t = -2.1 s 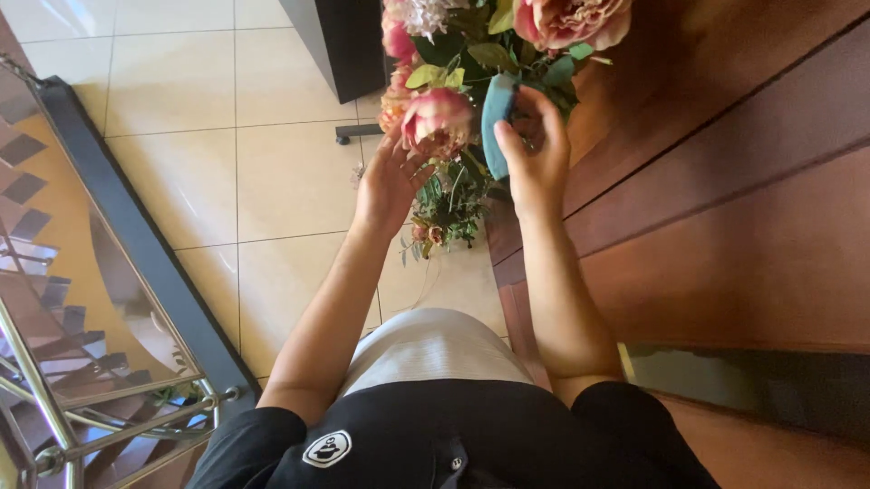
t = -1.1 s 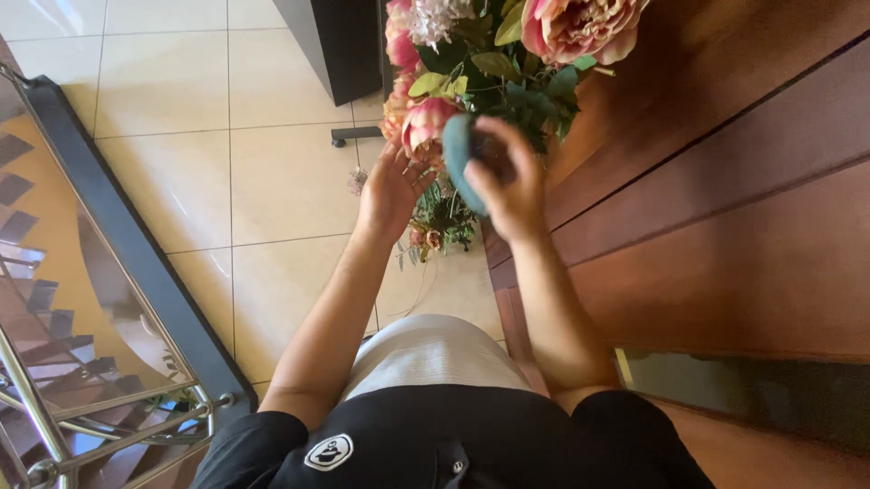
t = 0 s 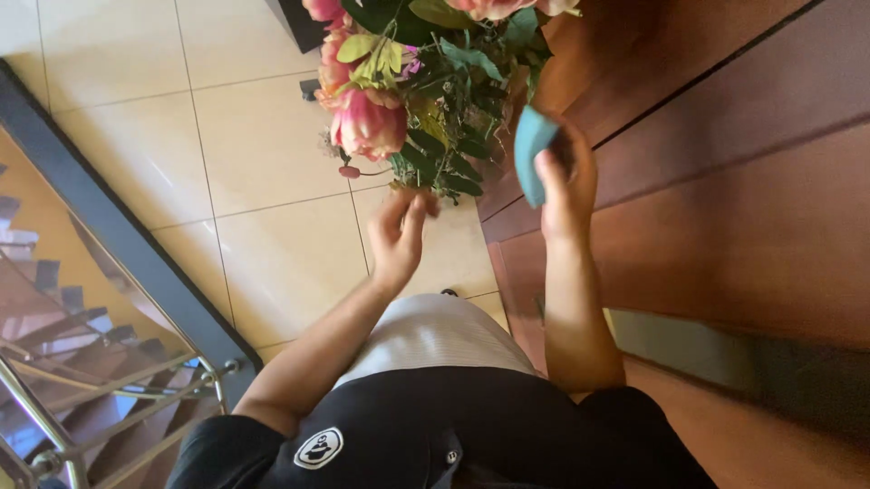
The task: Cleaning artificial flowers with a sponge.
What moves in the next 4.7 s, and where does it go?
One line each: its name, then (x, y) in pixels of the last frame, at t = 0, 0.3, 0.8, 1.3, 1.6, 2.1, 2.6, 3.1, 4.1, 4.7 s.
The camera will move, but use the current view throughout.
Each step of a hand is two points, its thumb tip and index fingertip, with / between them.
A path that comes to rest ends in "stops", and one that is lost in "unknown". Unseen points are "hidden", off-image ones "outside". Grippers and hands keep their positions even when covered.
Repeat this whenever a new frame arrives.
teal and black sponge: (534, 153) (470, 168) (495, 161) (483, 161) (436, 155) (424, 168) (442, 154) (486, 150) (532, 139) (521, 143)
left hand: (420, 199)/(430, 203) (407, 169)/(441, 154) (397, 160)/(434, 126) (400, 166)/(423, 132) (382, 175)/(431, 144) (401, 181)/(444, 156) (420, 181)/(438, 147) (421, 178)/(428, 122) (436, 183)/(434, 122) (426, 192)/(433, 131)
right hand: (548, 150)/(549, 120) (465, 183)/(474, 140) (488, 175)/(499, 134) (479, 175)/(490, 132) (431, 172)/(440, 124) (424, 185)/(431, 137) (438, 169)/(448, 122) (481, 160)/(493, 116) (526, 157)/(528, 118) (516, 153)/(521, 112)

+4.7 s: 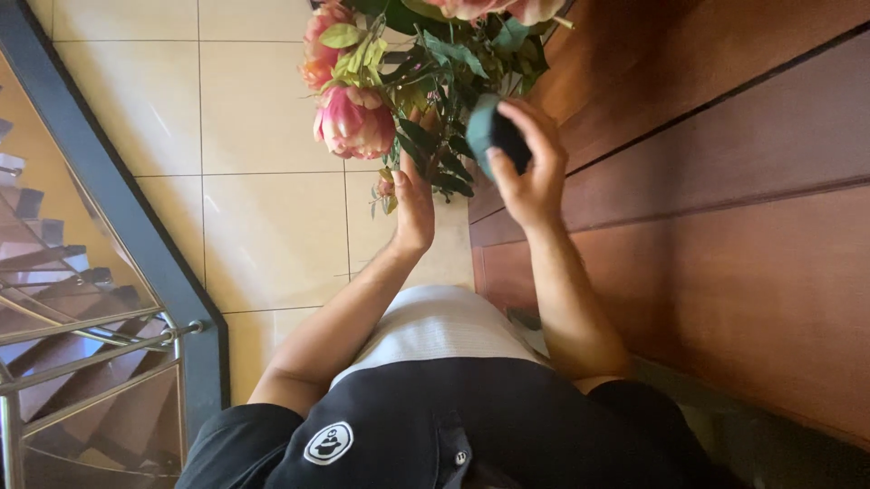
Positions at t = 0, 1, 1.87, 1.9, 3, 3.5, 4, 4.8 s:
teal and black sponge: (495, 137) (482, 156) (487, 160) (490, 161) (448, 132) (452, 139) (493, 152) (429, 141)
left hand: (392, 174)/(411, 112) (413, 165)/(420, 127) (422, 159)/(422, 129) (421, 159)/(423, 131) (389, 157)/(402, 108) (385, 157)/(404, 109) (394, 153)/(403, 91) (391, 165)/(412, 121)
right hand: (489, 148)/(499, 106) (479, 169)/(487, 128) (479, 170)/(485, 130) (483, 169)/(490, 130) (444, 148)/(446, 94) (451, 159)/(450, 107) (488, 159)/(501, 120) (428, 158)/(437, 107)

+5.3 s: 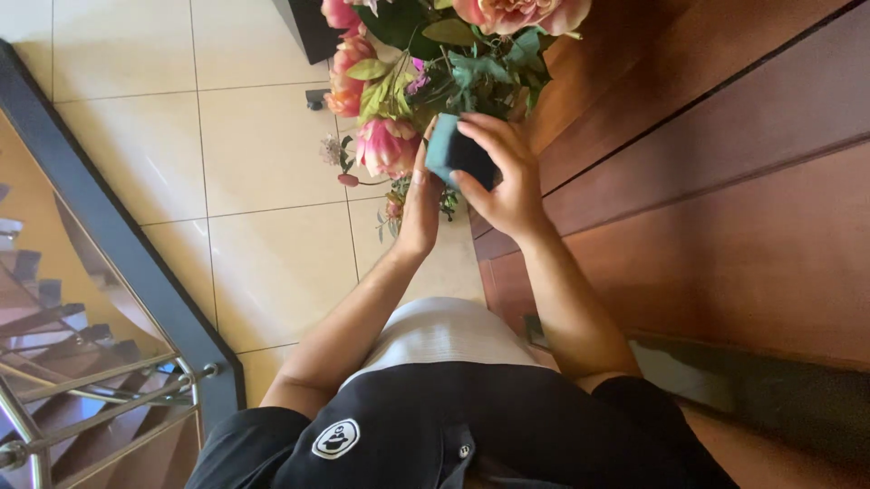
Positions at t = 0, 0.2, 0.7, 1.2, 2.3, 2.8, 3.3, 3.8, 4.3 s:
teal and black sponge: (459, 152) (475, 145) (466, 151) (471, 154) (551, 148) (532, 166) (502, 173) (497, 172) (485, 177)
left hand: (419, 177)/(428, 131) (404, 168)/(421, 114) (398, 166)/(416, 107) (392, 168)/(403, 102) (444, 137)/(430, 95) (437, 142)/(424, 98) (430, 156)/(412, 106) (449, 169)/(425, 122) (439, 163)/(434, 129)
right hand: (459, 166)/(466, 121) (471, 163)/(481, 117) (464, 164)/(474, 125) (469, 166)/(482, 122) (543, 156)/(554, 119) (528, 173)/(534, 138) (497, 177)/(499, 147) (496, 176)/(497, 145) (483, 183)/(485, 152)

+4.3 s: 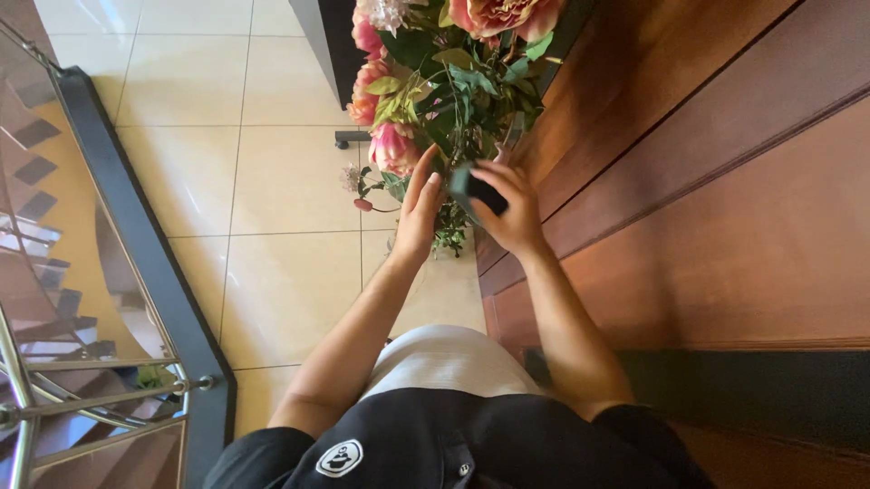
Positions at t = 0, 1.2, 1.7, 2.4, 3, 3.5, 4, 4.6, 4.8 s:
teal and black sponge: (476, 193) (512, 170) (516, 191) (473, 152) (501, 146) (459, 146) (457, 129) (470, 177) (496, 187)
left hand: (433, 177)/(432, 148) (452, 179)/(438, 142) (453, 176)/(439, 140) (450, 174)/(440, 136) (435, 168)/(402, 130) (402, 142)/(440, 119) (398, 148)/(439, 123) (434, 163)/(444, 130) (445, 164)/(448, 134)
right hand: (473, 198)/(477, 170) (515, 168)/(509, 149) (517, 186)/(518, 165) (479, 157)/(482, 130) (514, 140)/(511, 126) (459, 143)/(469, 118) (460, 131)/(460, 103) (465, 180)/(472, 150) (492, 190)/(499, 164)

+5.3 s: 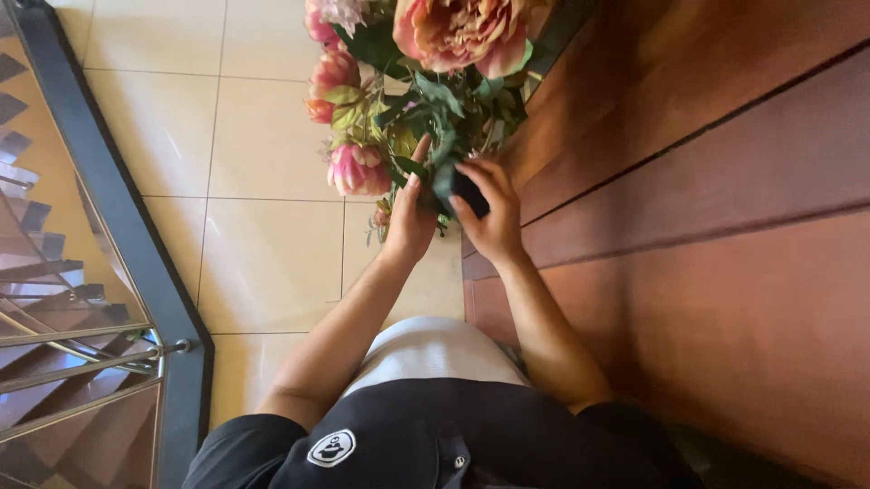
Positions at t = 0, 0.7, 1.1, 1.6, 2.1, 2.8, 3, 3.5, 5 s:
teal and black sponge: (459, 190) (453, 196) (461, 181) (479, 191) (474, 202) (503, 202) (486, 176) (501, 183) (488, 198)
left hand: (415, 177)/(426, 137) (403, 172)/(406, 133) (402, 174)/(405, 133) (406, 176)/(407, 138) (409, 176)/(410, 136) (435, 168)/(440, 132) (441, 166)/(444, 133) (440, 165)/(448, 131) (432, 163)/(442, 131)
right hand: (456, 195)/(461, 166) (447, 202)/(453, 172) (459, 181)/(469, 153) (474, 191)/(485, 168) (468, 201)/(479, 177) (496, 200)/(506, 175) (479, 183)/(492, 153) (495, 184)/(506, 156) (479, 204)/(490, 174)

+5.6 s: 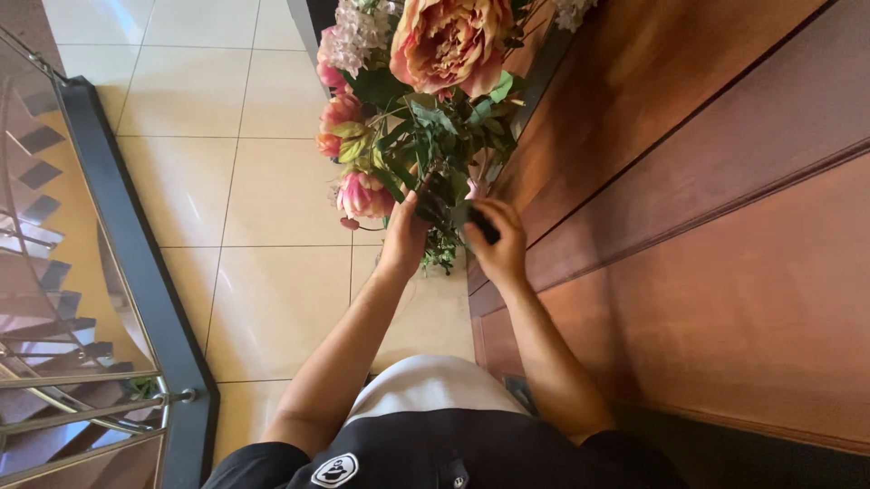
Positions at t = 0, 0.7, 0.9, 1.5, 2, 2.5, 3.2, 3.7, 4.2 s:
teal and black sponge: (474, 223) (474, 217) (447, 205) (516, 168) (484, 128) (456, 118) (516, 20) (489, 15) (424, 27)
left hand: (411, 193)/(417, 164) (409, 203)/(412, 168) (414, 203)/(414, 169) (414, 154)/(348, 85) (434, 106)/(384, 10) (418, 99)/(373, 1) (439, 96)/outside (441, 108)/outside (435, 107)/(364, 1)
right hand: (466, 223)/(473, 201) (466, 219)/(475, 198) (440, 211)/(451, 181) (555, 156)/(521, 138) (473, 134)/(500, 85) (442, 141)/(450, 88) (489, 34)/outside (468, 31)/outside (416, 55)/outside

